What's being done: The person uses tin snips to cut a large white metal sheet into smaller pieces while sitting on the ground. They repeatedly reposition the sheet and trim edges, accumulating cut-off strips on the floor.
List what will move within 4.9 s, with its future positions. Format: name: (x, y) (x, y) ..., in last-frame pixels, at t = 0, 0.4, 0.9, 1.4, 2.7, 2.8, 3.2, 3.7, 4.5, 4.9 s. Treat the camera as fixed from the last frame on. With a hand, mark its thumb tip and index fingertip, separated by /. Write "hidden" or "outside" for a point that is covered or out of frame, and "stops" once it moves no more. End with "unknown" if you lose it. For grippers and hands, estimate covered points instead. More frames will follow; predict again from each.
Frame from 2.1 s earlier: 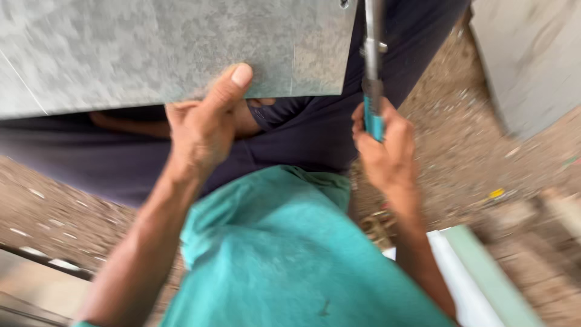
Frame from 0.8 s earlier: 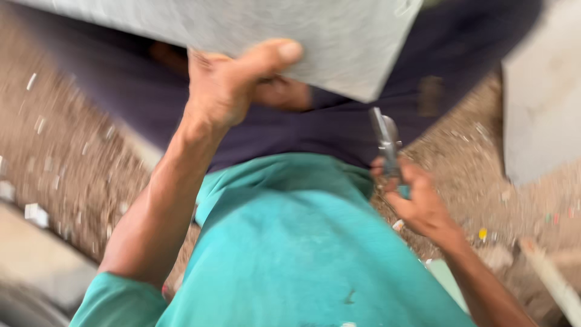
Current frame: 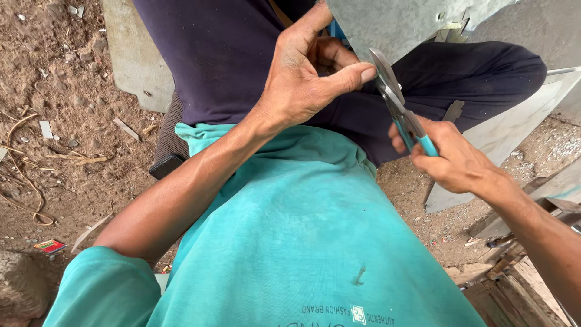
large galvanized metal sheet: (409, 20) (407, 16) (391, 10) outside outside outside outside outside outside outside
teal-handled tin snips: (398, 104) (397, 102) (450, 148) (452, 126) (466, 109) (473, 110) (462, 93) (451, 117) (423, 143) (411, 136)
left hand: (368, 70)/(363, 14) (370, 88)/(368, 52) (408, 54)/(393, 58) (514, 83)/(513, 70) (471, 23)/(456, 17) (485, 20)/(468, 14) (524, 46)/(502, 46) (517, 42)/(480, 56) outside outside
right hand: (419, 157)/(397, 136) (414, 151)/(409, 148) (420, 198)/(405, 173) (408, 166)/(402, 151) (453, 164)/(446, 160) (448, 170)/(436, 155) (392, 133)/(393, 111) (397, 171)/(402, 163) (389, 175)/(386, 168) (384, 172)/(378, 164)

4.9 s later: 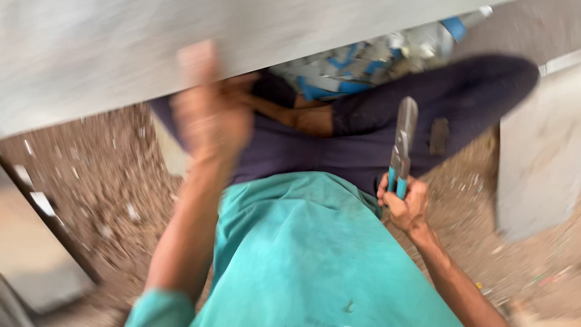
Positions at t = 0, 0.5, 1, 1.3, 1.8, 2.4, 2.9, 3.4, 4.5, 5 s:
large galvanized metal sheet: (182, 38) (211, 52) (204, 55) (181, 48) (178, 42) (169, 26) (183, 19) (206, 70) outside outside
teal-handled tin snips: (401, 153) (338, 101) (351, 74) (361, 88) (329, 93) (356, 179) (340, 175) stops
small dark notched metal gauge: (438, 136) (438, 136) (438, 136) (438, 136) (438, 136) (438, 136) (438, 136) (438, 136) (416, 40) (427, 32)
left hand: (208, 66)/(217, 62) (259, 62)/(277, 58) (262, 52)/(273, 47) (291, 54)/(299, 47) (323, 53)/(329, 43) (331, 32)/(326, 46) (210, 99)/(189, 75) (101, 194)/(87, 175) (306, 40)/(310, 72) (320, 50)/(319, 81)
right hand: (389, 193)/(382, 185) (378, 158)/(355, 136) (416, 116)/(407, 113) (391, 153)/(369, 131) (310, 152)/(307, 147) (371, 207)/(378, 206) (419, 78)/(415, 74) (315, 120)/(318, 128) (418, 12)/(428, 3) (421, 45)/(417, 28)

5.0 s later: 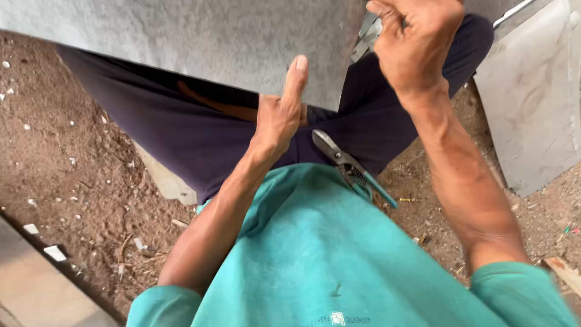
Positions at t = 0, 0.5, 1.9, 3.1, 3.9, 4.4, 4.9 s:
large galvanized metal sheet: (209, 38) (233, 49) (267, 43) (285, 23) (232, 68) (215, 78) (220, 80)
teal-handled tin snips: (350, 166) (350, 166) (369, 172) (424, 104) (306, 143) (258, 131) (248, 126)
small dark notched metal gauge: (388, 21) (393, 17) (399, 107) stops
left hand: (302, 69)/(308, 94) (306, 65)/(312, 70) (303, 76)/(303, 78) (417, 55)/(406, 61) (217, 123)/(217, 119) (211, 121)/(218, 120) (221, 127)/(228, 130)
right hand: (384, 43)/(376, 30) (392, 14)/(384, 0) (383, 209)/(397, 192) (406, 157)/(393, 152) (354, 174)/(330, 161) (324, 153)/(293, 137) (310, 145)/(297, 137)

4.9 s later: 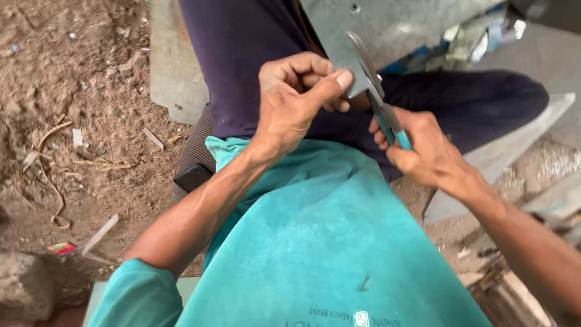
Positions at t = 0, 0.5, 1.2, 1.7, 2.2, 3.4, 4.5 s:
large galvanized metal sheet: (390, 25) (392, 15) outside outside outside outside outside
teal-handled tin snips: (381, 100) (375, 94) (436, 133) (380, 77) (383, 59) (422, 129) (411, 114)
left hand: (343, 78)/(339, 84) (354, 93)/(347, 100) (395, 70)/(393, 43) (281, 45)/(284, 22) (268, 48)/(271, 20) (499, 74)/(492, 78) (436, 76)/(431, 71)
right hand: (393, 149)/(379, 133) (386, 138)/(383, 130) (418, 170)/(412, 165) (403, 135)/(372, 109) (417, 110)/(391, 91) (414, 170)/(411, 125) (406, 145)/(401, 144)

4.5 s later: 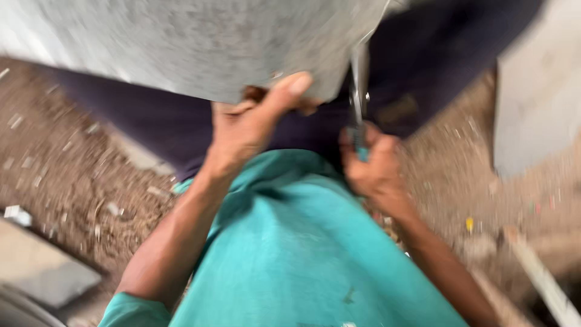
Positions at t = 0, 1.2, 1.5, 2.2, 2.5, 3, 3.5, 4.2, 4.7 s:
large galvanized metal sheet: (209, 41) outside outside hidden hidden hidden hidden hidden hidden
teal-handled tin snips: (360, 104) (343, 167) (344, 180) stops
shiny metal panel with folded edges: hidden hidden hidden hidden hidden hidden hidden (415, 27) (404, 9)
left hand: (294, 85)/(296, 79) (237, 96)/(232, 82) (47, 54)/(83, 44) (238, 36)/(253, 56) outside unknown
right hand: (345, 144)/(345, 143) (343, 159)/(345, 126) (266, 123)/(257, 109) outside (518, 139)/(532, 121) (555, 117)/(564, 95) (425, 153)/(425, 131) (444, 156)/(434, 132) (452, 127)/(434, 126)

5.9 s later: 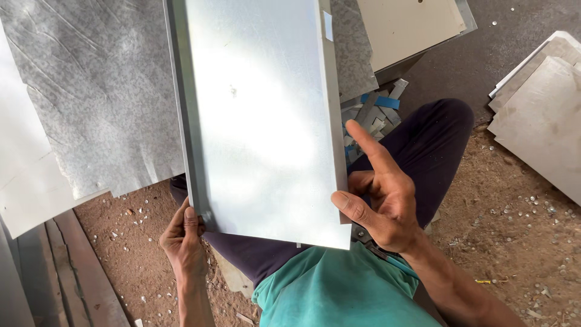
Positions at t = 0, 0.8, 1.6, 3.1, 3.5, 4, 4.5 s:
teal-handled tin snips: (368, 242) (368, 242) (368, 242) (360, 254) (366, 260) (385, 192) (377, 151)
shiny metal panel with folded edges: (261, 118) (245, 128) (279, 112) (237, 250) (279, 194) (276, 146) (293, 132)
left hand: (192, 213)/(192, 202) (191, 224)/(187, 212) (193, 224)/(192, 212) (187, 266)/(174, 250) (203, 211)/(188, 200) (241, 160)/(232, 143) (294, 135)/(276, 121)
right hand: (340, 196)/(349, 131) (340, 181)/(350, 142) (343, 165)/(360, 106) (397, 290)/(398, 266) (391, 295)/(389, 269) (371, 238)/(378, 215) (361, 186)/(363, 156)

